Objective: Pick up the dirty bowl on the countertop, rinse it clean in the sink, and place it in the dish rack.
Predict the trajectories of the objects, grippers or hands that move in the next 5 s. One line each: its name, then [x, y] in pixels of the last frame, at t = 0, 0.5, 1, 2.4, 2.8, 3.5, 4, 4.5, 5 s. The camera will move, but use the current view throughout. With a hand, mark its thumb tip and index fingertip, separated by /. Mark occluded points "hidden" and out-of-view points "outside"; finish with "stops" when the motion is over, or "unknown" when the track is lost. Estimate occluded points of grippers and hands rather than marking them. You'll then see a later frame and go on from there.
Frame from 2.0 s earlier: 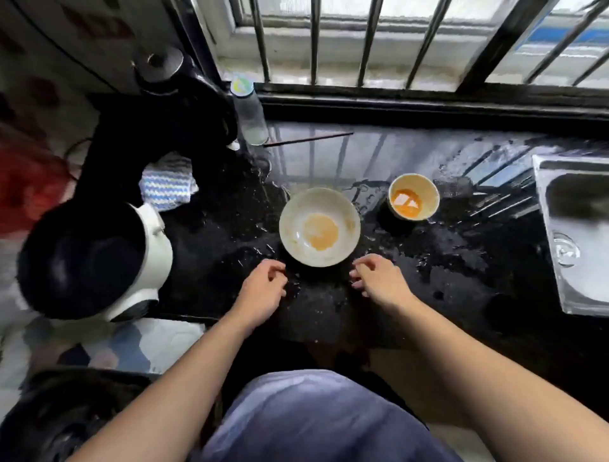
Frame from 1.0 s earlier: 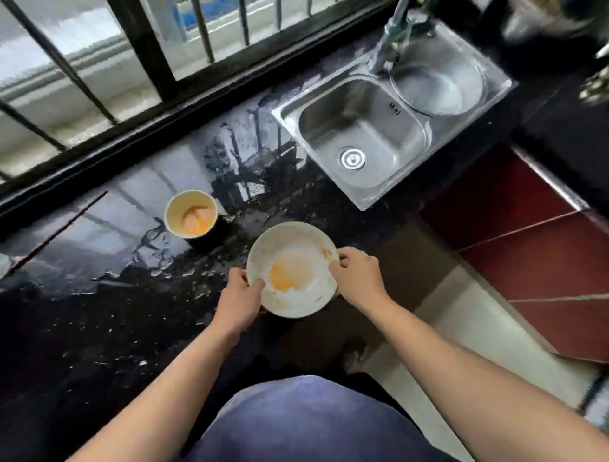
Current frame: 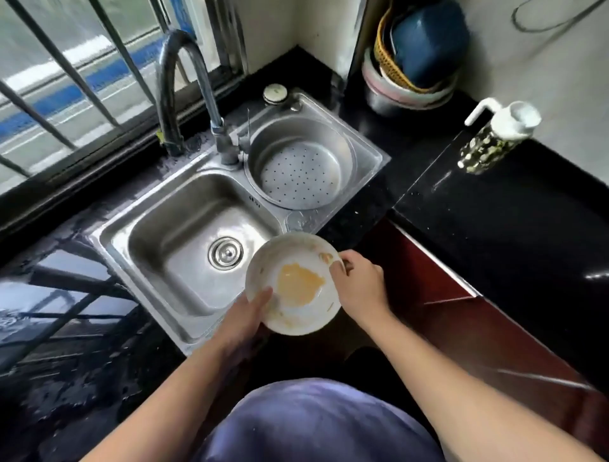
white ceramic bowl: [295, 283] [250, 224] [230, 214] [207, 212] [210, 214] [214, 219] [203, 228] [216, 224] [217, 233]
left hand: [272, 288]/[282, 289] [240, 240]/[238, 244] [223, 234]/[218, 236] [203, 238]/[196, 235] [211, 236]/[205, 233] [220, 244]/[210, 237] [214, 249]/[205, 244] [224, 247]/[217, 240] [229, 253]/[218, 252]
right hand: [335, 258]/[330, 270] [264, 133]/[267, 145] [235, 141]/[248, 144] [249, 124]/[250, 142] [220, 199]/[205, 203] [231, 222]/[218, 218] [217, 246]/[211, 255] [221, 243]/[211, 245] [231, 237]/[228, 241]

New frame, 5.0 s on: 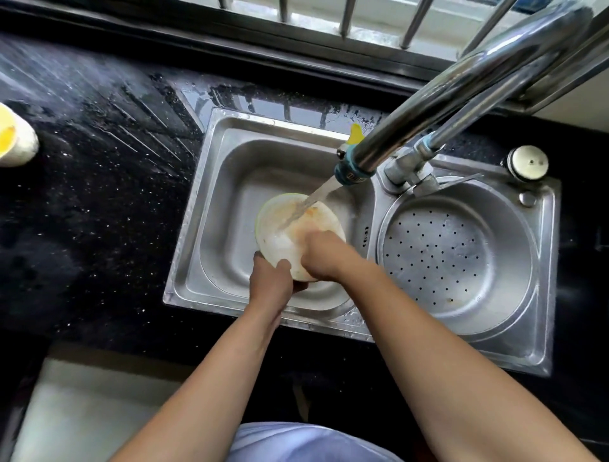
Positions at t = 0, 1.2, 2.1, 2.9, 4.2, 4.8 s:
white ceramic bowl: [299, 235] [283, 226] [272, 238] [292, 219] [469, 253] [425, 252]
left hand: [285, 265]/[281, 248] [273, 254]/[267, 247] [255, 237]/[269, 254] [286, 246]/[283, 253] [395, 251]/[388, 234] [385, 300]/[360, 265]
right hand: [305, 255]/[300, 249] [271, 257]/[265, 253] [287, 235]/[289, 252] [455, 196]/[453, 193] [481, 259]/[485, 262] [401, 257]/[410, 262]

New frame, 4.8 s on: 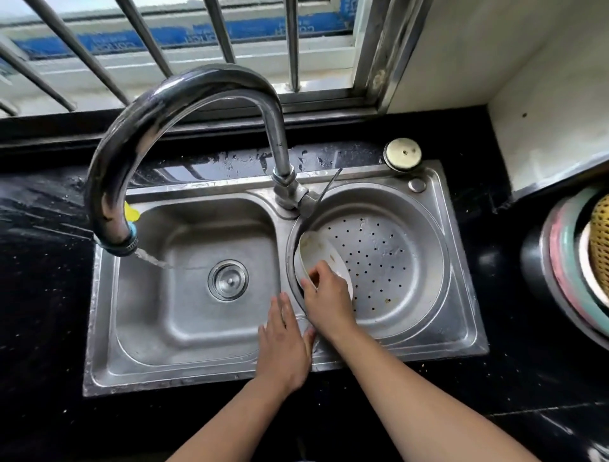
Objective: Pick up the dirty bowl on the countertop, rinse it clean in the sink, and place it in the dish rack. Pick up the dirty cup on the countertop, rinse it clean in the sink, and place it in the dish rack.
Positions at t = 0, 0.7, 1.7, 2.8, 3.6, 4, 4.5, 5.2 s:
left hand: [309, 323]/[279, 294] [291, 328]/[273, 296] outside outside outside outside outside outside
right hand: [304, 278]/[310, 281] [296, 287]/[303, 276] outside outside outside outside outside outside

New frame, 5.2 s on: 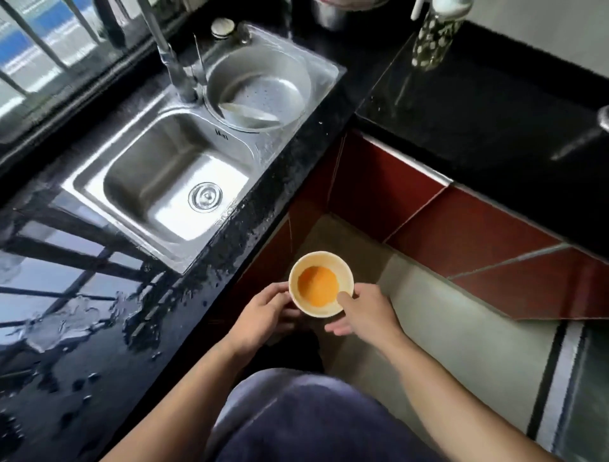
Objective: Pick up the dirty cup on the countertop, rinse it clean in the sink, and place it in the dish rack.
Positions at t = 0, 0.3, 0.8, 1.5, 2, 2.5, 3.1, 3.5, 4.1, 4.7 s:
cream-colored cup: [321, 284] [274, 174] [199, 128] [185, 123] [169, 124] [171, 122] [167, 133] [170, 135] [163, 130] [169, 139]
thin metal faucet lever: [199, 59] [199, 59] [199, 59] [203, 71] [201, 58] stops
left hand: [289, 292]/[301, 288] [249, 188]/[261, 182] [202, 153]/[197, 144] [192, 144]/[180, 144] [176, 138]/[166, 145] [179, 129]/[160, 133] [177, 133]/[161, 150] [187, 141]/[168, 155] [183, 133]/[168, 153] [179, 144]/[173, 166]
right hand: [340, 294]/[340, 293] [295, 185]/[290, 189] [211, 74]/[220, 92] [204, 73]/[203, 73] [180, 67]/[172, 75] [185, 134]/[185, 141] [187, 137]/[180, 150] [191, 137]/[171, 152] [175, 139]/[163, 150] [202, 114]/[189, 123]

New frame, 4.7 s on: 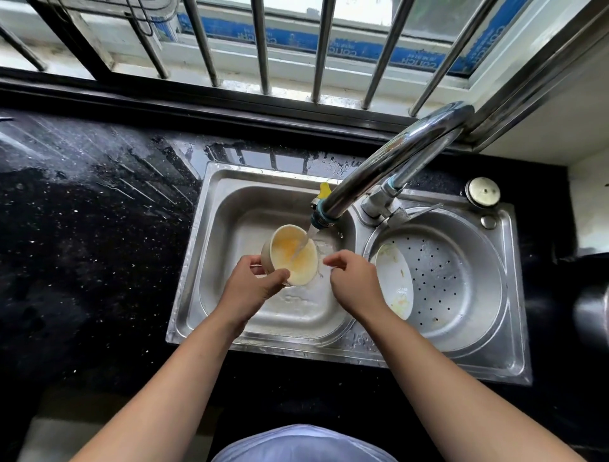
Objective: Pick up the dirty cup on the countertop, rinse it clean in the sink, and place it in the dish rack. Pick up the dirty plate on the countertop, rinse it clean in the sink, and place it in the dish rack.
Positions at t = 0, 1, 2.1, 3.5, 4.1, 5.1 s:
cream-colored cup: [290, 255] [281, 263] [296, 276] [416, 235] stops
left hand: [287, 275]/[270, 265] [256, 261]/[274, 268] [299, 294]/[295, 291] [365, 358]/[365, 319] [355, 368]/[364, 350] outside
right hand: [339, 274]/[322, 261] [285, 279]/[287, 279] [404, 231]/[412, 224] [418, 222]/[420, 230] [447, 314]/[437, 313] outside

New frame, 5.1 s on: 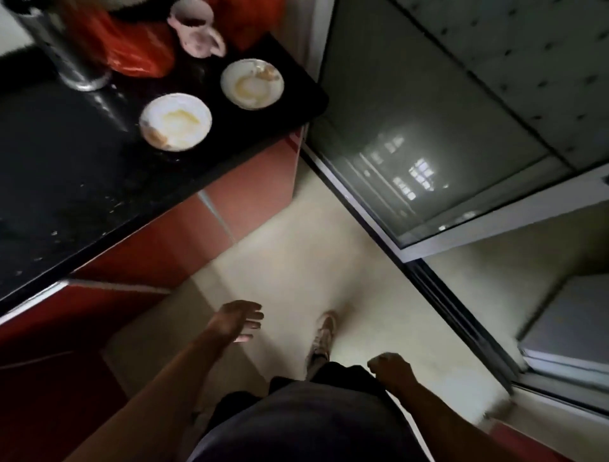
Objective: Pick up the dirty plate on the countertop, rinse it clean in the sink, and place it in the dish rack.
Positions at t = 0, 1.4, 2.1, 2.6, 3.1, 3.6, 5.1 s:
small plate with orange bear print: [252, 84] [254, 66] [173, 264] [34, 451] outside outside outside
left hand: [249, 306]/[261, 310] [279, 128]/[256, 115] [337, 346]/[340, 338] [185, 441]/[179, 432] outside outside outside
right hand: [378, 362]/[375, 363] [274, 71]/[269, 72] [184, 225]/[178, 231] [43, 397]/[48, 395] outside outside outside

